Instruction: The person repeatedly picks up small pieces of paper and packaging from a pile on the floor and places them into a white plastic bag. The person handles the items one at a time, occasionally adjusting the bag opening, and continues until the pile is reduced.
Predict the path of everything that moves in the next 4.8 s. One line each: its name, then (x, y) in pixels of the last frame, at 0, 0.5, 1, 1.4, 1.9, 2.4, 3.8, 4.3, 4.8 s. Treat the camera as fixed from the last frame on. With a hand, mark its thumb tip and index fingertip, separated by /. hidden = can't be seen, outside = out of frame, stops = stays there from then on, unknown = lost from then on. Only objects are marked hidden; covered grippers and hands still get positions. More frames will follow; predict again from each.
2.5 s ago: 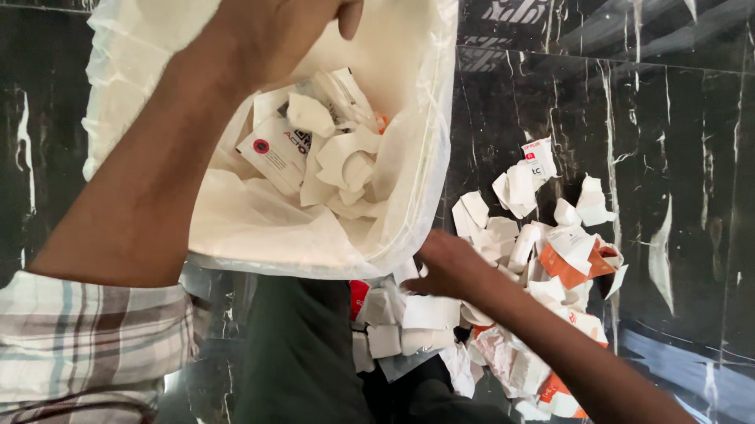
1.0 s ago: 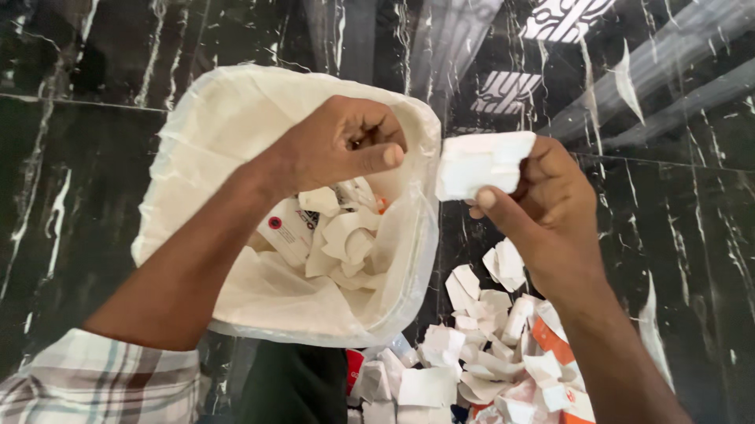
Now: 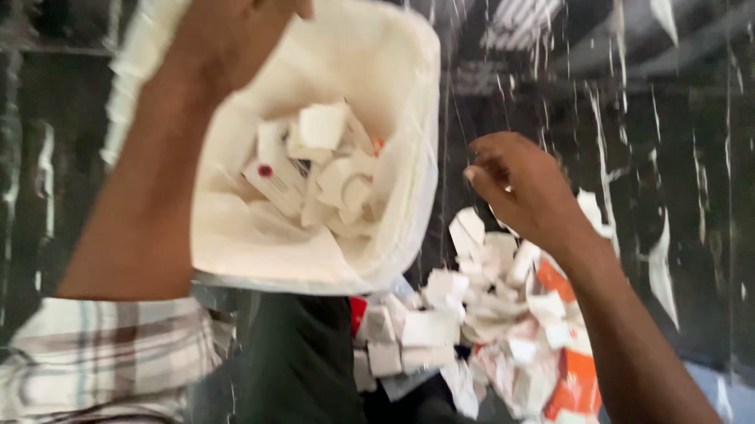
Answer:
white bin lined with a plastic bag: (283, 147) (283, 147) (283, 147) (283, 147) (283, 147) (296, 172) (247, 213) (239, 189) (260, 192)
square white foam piece: (446, 289) (446, 289) (447, 249) (548, 127) (404, 75) (391, 91) (335, 182) stops
right hand: (470, 185)/(472, 159) (443, 310)/(442, 267) (458, 276)/(452, 243) (522, 173)/(548, 120) (407, 149)/(448, 35) (353, 257)/(355, 234) (322, 241)/(329, 236) (319, 229)/(323, 221) (434, 239)/(429, 232)

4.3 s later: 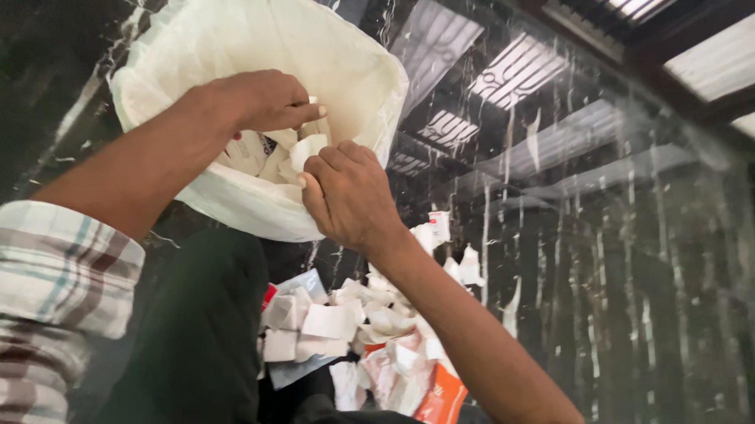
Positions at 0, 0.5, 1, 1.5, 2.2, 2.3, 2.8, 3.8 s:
white bin lined with a plastic bag: (262, 115) (290, 117) stops
Action Pro plastic pouch with QR code: (301, 327) (301, 327) (301, 327) (327, 328) (392, 285) (411, 280) (448, 180) (301, 138)
left hand: (324, 110)/(296, 126) (336, 115)/(308, 127) (338, 115)/(308, 129) (338, 118)/(307, 132) (335, 123)/(306, 135) (336, 123)/(307, 135) (363, 72)/(361, 138) unknown
right hand: (304, 179)/(308, 176) (380, 234)/(377, 228) (335, 292)/(324, 267) (334, 286)/(336, 272) (433, 256)/(429, 250) (465, 251)/(463, 244) (523, 145)/(518, 140) (522, 177)/(511, 170)

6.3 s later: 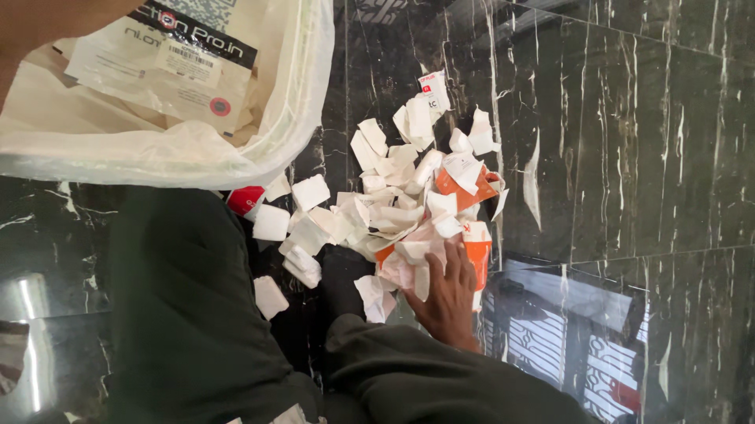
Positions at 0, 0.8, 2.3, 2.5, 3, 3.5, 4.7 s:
large orange and white printed paper bag: (415, 266) (451, 257) (452, 41) outside (151, 2) (191, 48) (191, 48)
small orange paper wrapper: (387, 252) (387, 252) (387, 252) (387, 252) (387, 252) (387, 252) (510, 148)
left hand: (153, 2)/(142, 7) outside/(150, 4) outside outside outside (168, 51)/(164, 19) outside/(177, 7)
right hand: (406, 289)/(430, 254) (405, 279)/(406, 259) outside outside outside (489, 210)/(482, 204) (502, 182)/(507, 146)

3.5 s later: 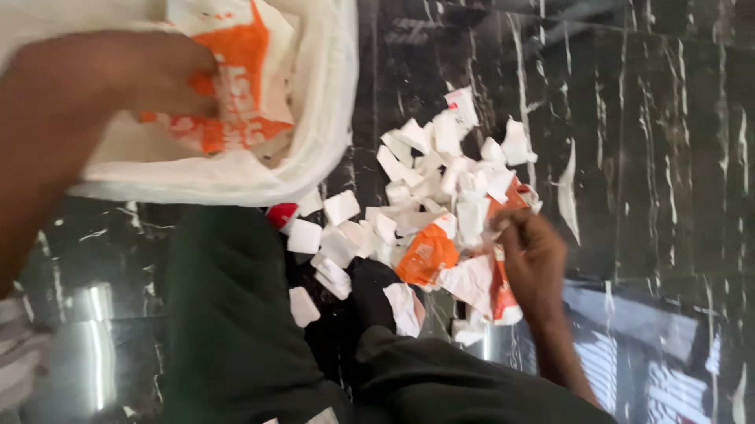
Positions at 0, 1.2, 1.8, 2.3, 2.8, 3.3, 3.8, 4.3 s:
small orange paper wrapper: (426, 254) (511, 173) outside (217, 23) (284, 95) stops
left hand: (213, 108)/(208, 81) (246, 53)/(221, 75) (284, 66)/(303, 36) (229, 33)/outside (245, 104)/(252, 76) (222, 52)/(224, 47) (207, 42)/(214, 45) (228, 50)/(229, 46)
right hand: (507, 225)/(499, 220) (512, 201)/(514, 167) (292, 66)/(305, 8) (382, 108)/(394, 39) (548, 203)/(546, 191) (480, 305)/(502, 272) (475, 252)/(498, 232) (468, 247)/(485, 228)

